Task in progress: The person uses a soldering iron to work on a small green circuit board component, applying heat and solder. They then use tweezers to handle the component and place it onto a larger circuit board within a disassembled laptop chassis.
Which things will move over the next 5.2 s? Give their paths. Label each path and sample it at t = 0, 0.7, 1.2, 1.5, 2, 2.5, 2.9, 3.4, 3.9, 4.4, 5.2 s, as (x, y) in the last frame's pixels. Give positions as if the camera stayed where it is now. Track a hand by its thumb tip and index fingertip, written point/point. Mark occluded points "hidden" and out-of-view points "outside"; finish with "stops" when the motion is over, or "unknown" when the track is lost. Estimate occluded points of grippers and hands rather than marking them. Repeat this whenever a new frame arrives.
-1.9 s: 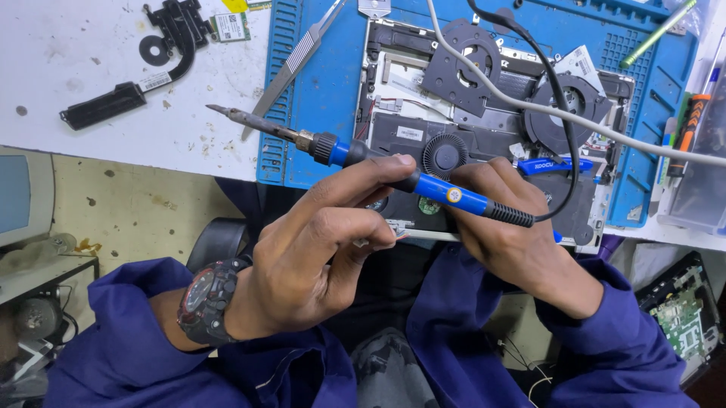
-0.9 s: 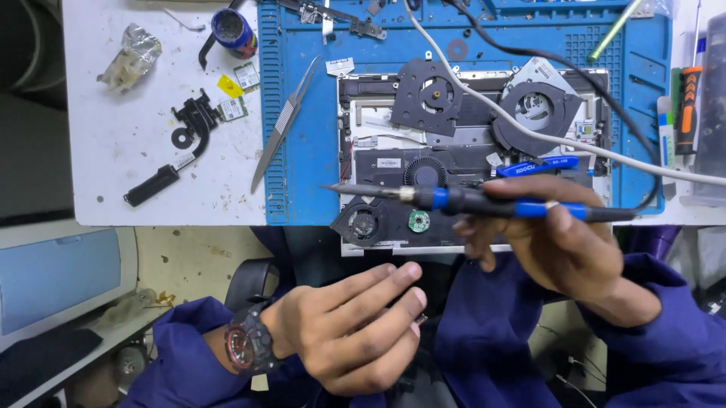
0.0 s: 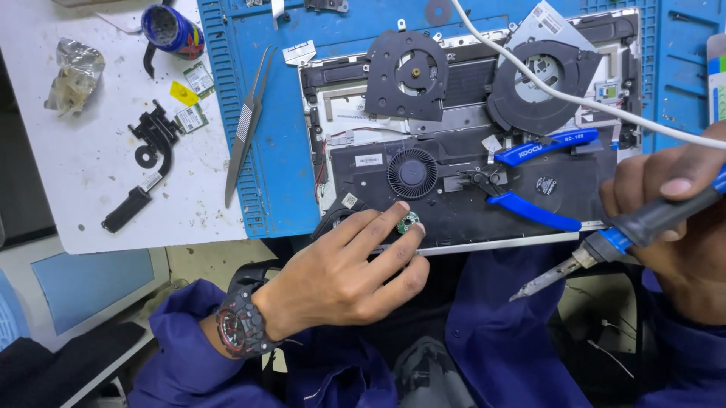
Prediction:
blue soldering iron: (641, 227) (604, 220) (603, 227) (603, 231) (610, 234) (607, 235) (608, 234) (603, 234) (602, 235) (599, 234) (555, 245)
small black fan housing: (340, 213) (343, 208) (356, 224) hidden hidden hidden hidden (311, 156) stops
short wires with white connector: hidden hidden hidden hidden hidden hidden hidden (354, 191) (339, 218) (354, 240) (356, 254)
left hand: (421, 262)/(412, 266) (389, 253)/(386, 254) (345, 230)/(345, 240) (366, 220)/(369, 222) (354, 216)/(372, 213) (369, 217)/(374, 224) (328, 150)/(346, 158) (341, 189)/(342, 192) (345, 222)/(337, 210) (360, 258)/(356, 232) (364, 246)/(373, 229)
right hand: (725, 186)/(673, 194) (686, 189)/(631, 186) (683, 194)/(627, 191) (703, 185)/(628, 193) (711, 164)/(635, 201) (714, 182)/(628, 202) (711, 176)/(625, 200) (711, 181)/(624, 201) (707, 183)/(621, 203) (693, 190)/(623, 200) (621, 228)/(581, 214)

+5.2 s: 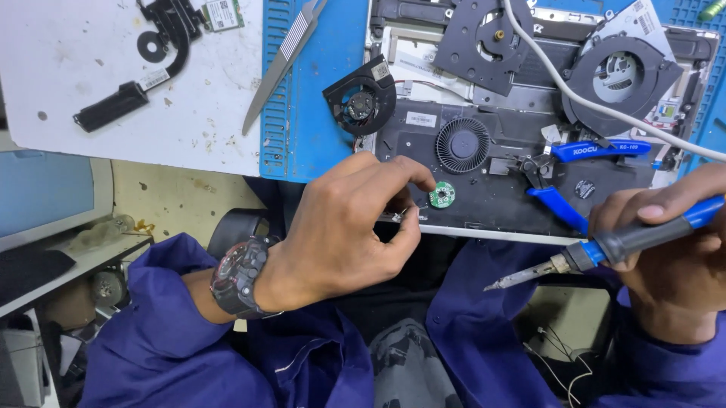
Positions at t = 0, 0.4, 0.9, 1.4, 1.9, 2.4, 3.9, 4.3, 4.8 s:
blue soldering iron: (618, 245) (605, 241) (604, 238) (610, 239) (606, 238) (589, 239) (582, 199) (592, 197) (584, 201)
short wires with white connector: (399, 215) (404, 205) (408, 207) (404, 209) (401, 210) (403, 204) stops
left hand: (407, 209)/(428, 191) (413, 197)/(441, 163) (420, 202)/(430, 196) (428, 203)/(439, 197) (409, 208)/(432, 197) (416, 203)/(432, 155) (414, 198)/(438, 146) stops
right hand: (715, 237)/(651, 219) (701, 233)/(637, 215) (694, 231)/(641, 213) (704, 219)/(643, 214) (700, 227)/(641, 211) (679, 225)/(616, 213) (641, 201)/(624, 179) (642, 204)/(640, 182) (589, 217)/(601, 213)

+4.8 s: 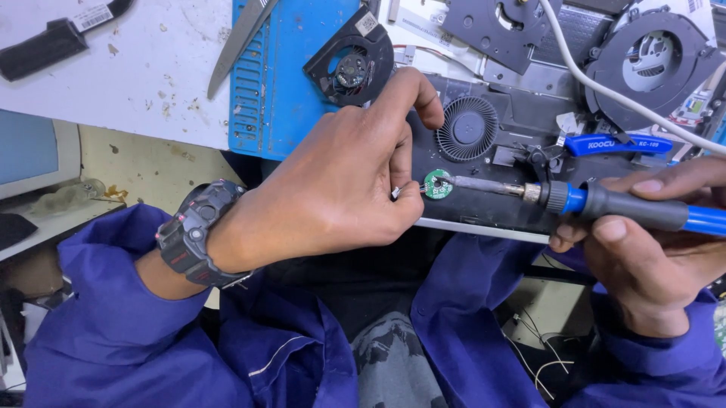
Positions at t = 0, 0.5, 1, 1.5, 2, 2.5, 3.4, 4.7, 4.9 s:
blue soldering iron: (596, 202) (587, 204) (582, 204) (579, 206) (576, 206) (578, 207) (586, 209) stops
left hand: (407, 190)/(438, 127) (405, 189)/(441, 125) (406, 190)/(438, 127) (404, 190)/(436, 128) (405, 190)/(438, 125) (406, 191)/(440, 126) (404, 189)/(437, 127) (424, 189)/(437, 153) (428, 188)/(440, 161)
right hand: (600, 220)/(612, 215) (607, 212)/(632, 197) (604, 207)/(630, 188) (588, 213)/(624, 194) (586, 214)/(624, 196) (589, 214)/(625, 195) (602, 217)/(635, 200) stops

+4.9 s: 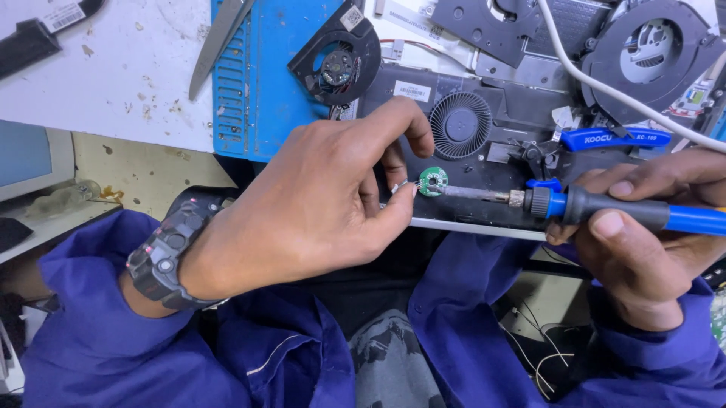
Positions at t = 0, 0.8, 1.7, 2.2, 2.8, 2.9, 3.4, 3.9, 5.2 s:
left hand: (417, 190)/(429, 162) (386, 186)/(415, 188) (417, 190)/(425, 170) (415, 176)/(428, 153) stops

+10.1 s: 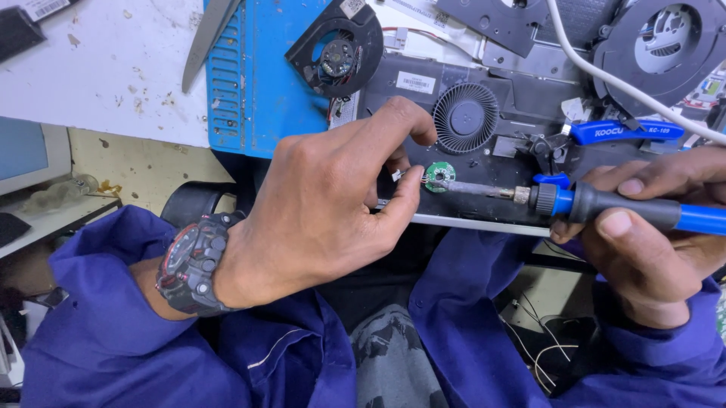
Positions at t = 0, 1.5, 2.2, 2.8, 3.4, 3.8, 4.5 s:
left hand: (414, 170)/(426, 144) (409, 179)/(429, 175) (405, 181)/(423, 182) (410, 181)/(421, 183) (407, 180)/(422, 180) (412, 182)/(421, 181) (417, 176)/(430, 163)
right hand: (608, 215)/(647, 189) (604, 215)/(611, 202) (601, 217)/(579, 222) (607, 218)/(642, 188) stops

